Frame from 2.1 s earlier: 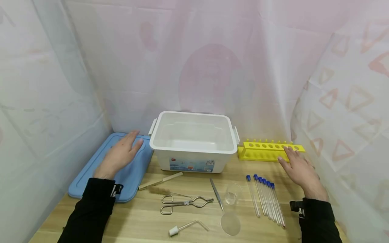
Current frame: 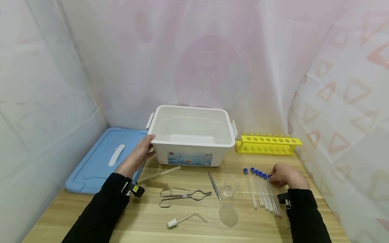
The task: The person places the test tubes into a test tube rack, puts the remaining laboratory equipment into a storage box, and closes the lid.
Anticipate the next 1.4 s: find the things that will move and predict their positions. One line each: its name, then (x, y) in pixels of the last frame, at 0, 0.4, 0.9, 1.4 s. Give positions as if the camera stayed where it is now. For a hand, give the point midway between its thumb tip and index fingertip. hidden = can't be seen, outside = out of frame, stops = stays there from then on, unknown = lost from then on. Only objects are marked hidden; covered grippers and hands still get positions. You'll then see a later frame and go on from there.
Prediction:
clear test tube with blue cap: (274, 196) (277, 187) (280, 172) (281, 156)
right hand: (265, 180) (265, 171) (269, 154) (276, 141)

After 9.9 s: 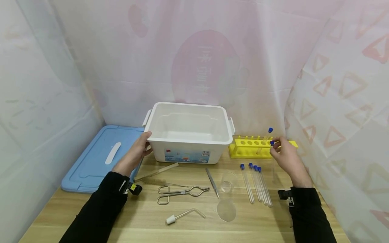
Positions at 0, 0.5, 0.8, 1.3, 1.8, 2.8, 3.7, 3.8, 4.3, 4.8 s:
clear test tube with blue cap: (274, 162) (275, 149) (276, 144) (279, 140) (279, 136) (274, 141) stops
right hand: (266, 145) (273, 136) (277, 132) (283, 130) (283, 128) (274, 131) (272, 133) (272, 133) (272, 133) (276, 130)

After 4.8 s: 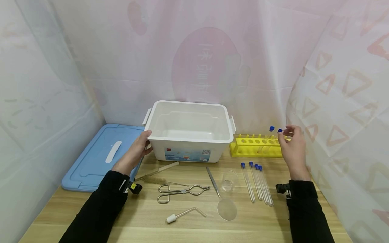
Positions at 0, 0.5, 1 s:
right hand: (277, 129) (268, 131) (252, 141)

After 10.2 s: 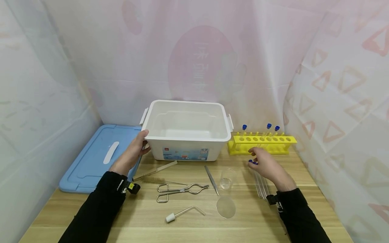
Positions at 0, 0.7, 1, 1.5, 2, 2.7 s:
clear test tube with blue cap: (255, 180) (255, 181) (253, 181) (253, 181) (252, 172) (255, 157)
right hand: (242, 158) (240, 163) (241, 167) (241, 167) (241, 158) (248, 142)

